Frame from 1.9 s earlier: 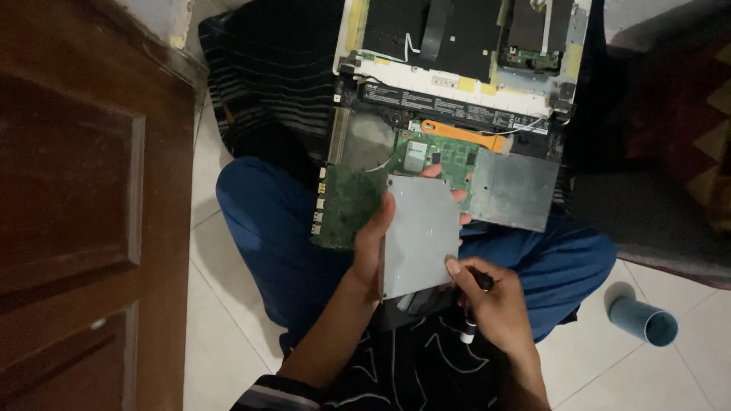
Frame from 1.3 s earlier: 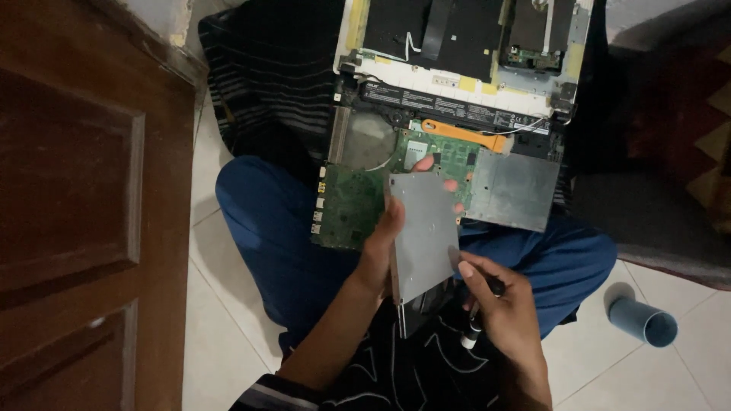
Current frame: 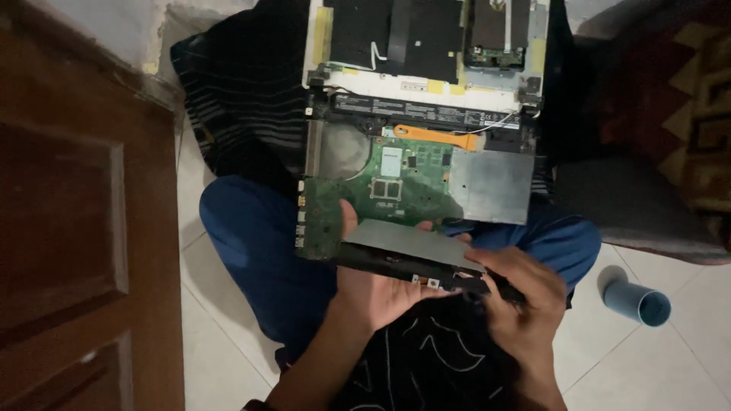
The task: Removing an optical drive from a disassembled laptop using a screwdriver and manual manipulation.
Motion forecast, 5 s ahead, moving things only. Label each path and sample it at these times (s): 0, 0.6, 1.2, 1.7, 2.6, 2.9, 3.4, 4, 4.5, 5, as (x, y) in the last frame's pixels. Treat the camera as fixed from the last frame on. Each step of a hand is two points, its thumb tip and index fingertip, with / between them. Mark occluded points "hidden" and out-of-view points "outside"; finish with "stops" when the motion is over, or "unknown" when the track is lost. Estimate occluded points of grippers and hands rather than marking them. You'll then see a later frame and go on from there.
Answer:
silver laptop optical drive: (411, 253) (438, 237) (411, 255) (413, 252) (412, 254) (415, 262) (431, 263) (411, 268) (320, 234) (366, 215)
black and white screwdriver: (504, 288) (508, 302) (491, 311) (482, 302) (501, 298) (504, 290) (525, 285) (505, 300) (528, 224) (464, 140)
left hand: (341, 201)/(433, 226) (367, 252)/(378, 231) (372, 249)/(385, 230) (382, 239)/(388, 245) (379, 250)/(387, 240) (385, 253)/(384, 260) (399, 256)/(405, 254) (386, 255)/(390, 239) (302, 263)/(282, 254) (355, 254)/(359, 252)
right hand: (480, 269)/(469, 255) (499, 252)/(500, 272) (476, 259)/(466, 264) (471, 257)/(469, 243) (490, 257)/(492, 236) (489, 245)/(487, 244) (515, 240)/(512, 233) (473, 284)/(466, 243) (571, 184)/(539, 208) (463, 149)/(482, 156)

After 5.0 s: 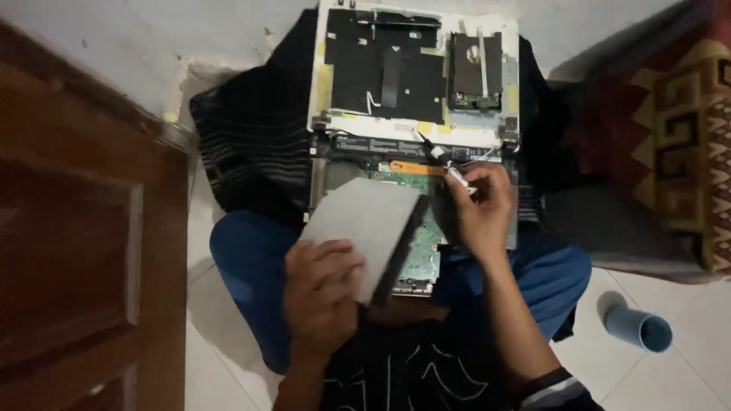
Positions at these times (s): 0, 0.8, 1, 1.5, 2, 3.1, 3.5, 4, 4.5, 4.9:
silver laptop optical drive: (363, 234) (431, 208) (378, 243) (344, 256) (336, 259) (323, 261) (321, 255) (332, 251) (339, 249) (353, 254)
left hand: (354, 270)/(358, 268) (328, 275)/(303, 236) (289, 263)/(323, 189) (291, 239)/(324, 176) (300, 220)/(322, 180) (278, 219)/(303, 181) (274, 231)/(299, 193) (252, 257)/(276, 216) (250, 254)/(274, 214) (256, 255)/(280, 215)
right hand: (451, 177)/(468, 182) (463, 249)/(465, 263) (427, 273)/(416, 248) (427, 265)/(404, 266) (448, 281)/(427, 272) (428, 287)/(406, 280) (439, 285)/(419, 281) (448, 281)/(442, 275) (460, 278)/(450, 265) (440, 263)/(411, 276)

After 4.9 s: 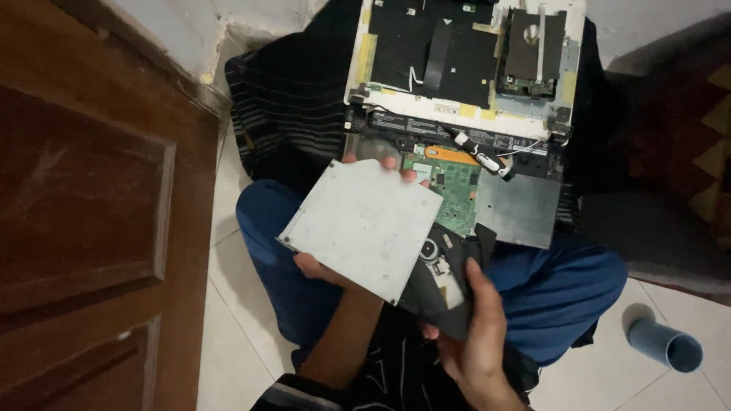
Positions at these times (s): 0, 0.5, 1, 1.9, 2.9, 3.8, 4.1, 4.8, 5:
silver laptop optical drive: (379, 242) (383, 242) (359, 241) (363, 239) (371, 242) (379, 237) (395, 236) (405, 235) (393, 242)
left hand: (281, 231)/(307, 193) (283, 227)/(311, 190) (286, 223)/(314, 186) (270, 237)/(319, 172) (278, 243)/(324, 181) (285, 224)/(336, 195) (300, 220)/(341, 207) (342, 258)/(336, 265) (342, 258)/(335, 263)
right hand: (471, 263)/(439, 272) (442, 250)/(418, 274) (467, 265)/(445, 267) (477, 251)/(444, 251) (484, 252)/(445, 262) (522, 283)/(433, 277) (485, 265)/(512, 288) (494, 265)/(502, 241) (479, 269)/(481, 248)

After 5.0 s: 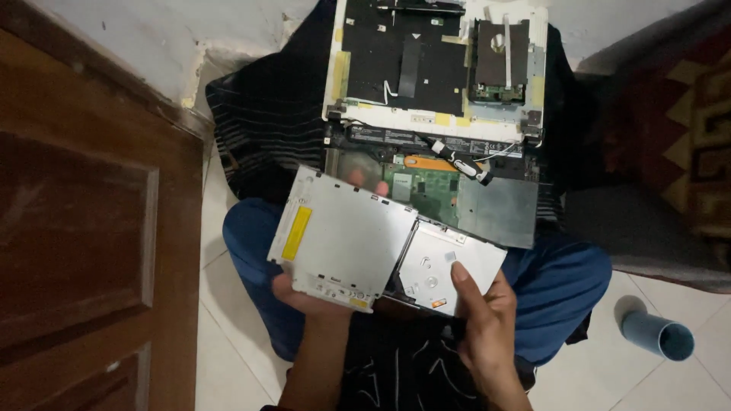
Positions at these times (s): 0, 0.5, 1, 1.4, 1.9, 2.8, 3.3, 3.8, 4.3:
silver laptop optical drive: (379, 248) (376, 256) (385, 251) (386, 253) (389, 254) (399, 266) (403, 263) (403, 265) (413, 257)
left hand: (332, 268)/(326, 274) (334, 270)/(329, 270) (327, 275)/(325, 269) (342, 271)/(343, 260) (343, 278)/(348, 260) (366, 258)/(361, 228) (358, 248)/(352, 218) (361, 252)/(357, 223) (342, 248)/(338, 219)
right hand: (459, 268)/(462, 248) (452, 276)/(456, 257) (455, 266)/(440, 244) (441, 269)/(436, 240) (446, 273)/(439, 249) (454, 270)/(441, 272) (474, 264)/(460, 252) (469, 268)/(457, 254) (509, 258)/(499, 248)

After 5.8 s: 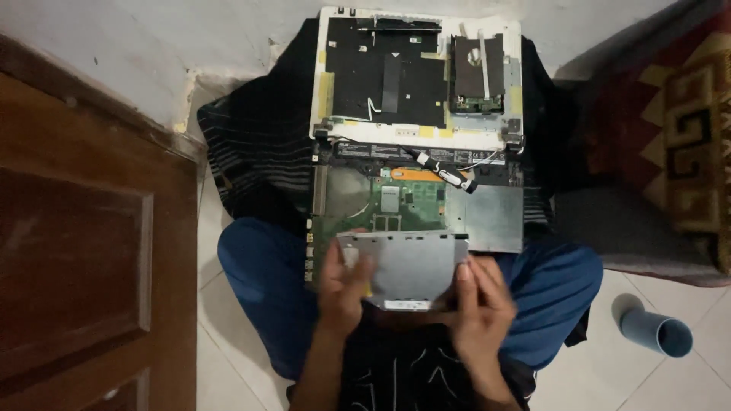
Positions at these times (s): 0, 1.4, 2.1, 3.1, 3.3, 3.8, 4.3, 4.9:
silver laptop optical drive: (407, 269) (404, 257) (410, 241) (390, 255) (396, 260) (390, 269) (387, 254) (372, 245)
left hand: (366, 260)/(363, 237) (366, 251)/(359, 230) (341, 229)/(322, 199) (330, 258)/(320, 209) (346, 253)/(328, 231) (331, 248)/(329, 243) (333, 234)/(334, 232) (334, 245)/(348, 215)
right hand: (473, 269)/(467, 263) (459, 247)/(448, 246) (484, 266)/(497, 228) (446, 302)/(452, 238) (455, 286)/(445, 251) (455, 288)/(433, 273) (460, 281)/(433, 296) (416, 273)/(420, 295)

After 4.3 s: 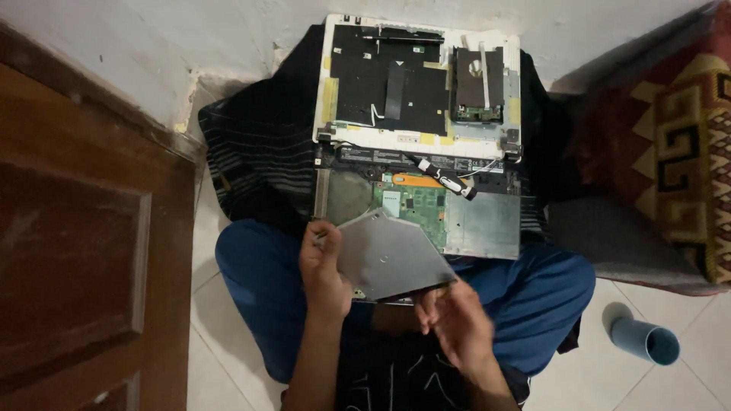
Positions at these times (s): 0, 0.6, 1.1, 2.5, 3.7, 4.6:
silver laptop optical drive: (388, 257) (373, 247) (375, 245) (374, 253) (378, 265) (383, 250)
left hand: (335, 236)/(335, 233) (336, 247)/(350, 217) (320, 239)/(331, 208) (304, 259)/(297, 216) (303, 247)/(306, 216) (308, 241)/(312, 208)
right hand: (459, 285)/(433, 298) (416, 276)/(419, 298) (441, 283)/(437, 307) (488, 285)/(484, 309) (462, 312)/(494, 281) (463, 277)/(466, 253)

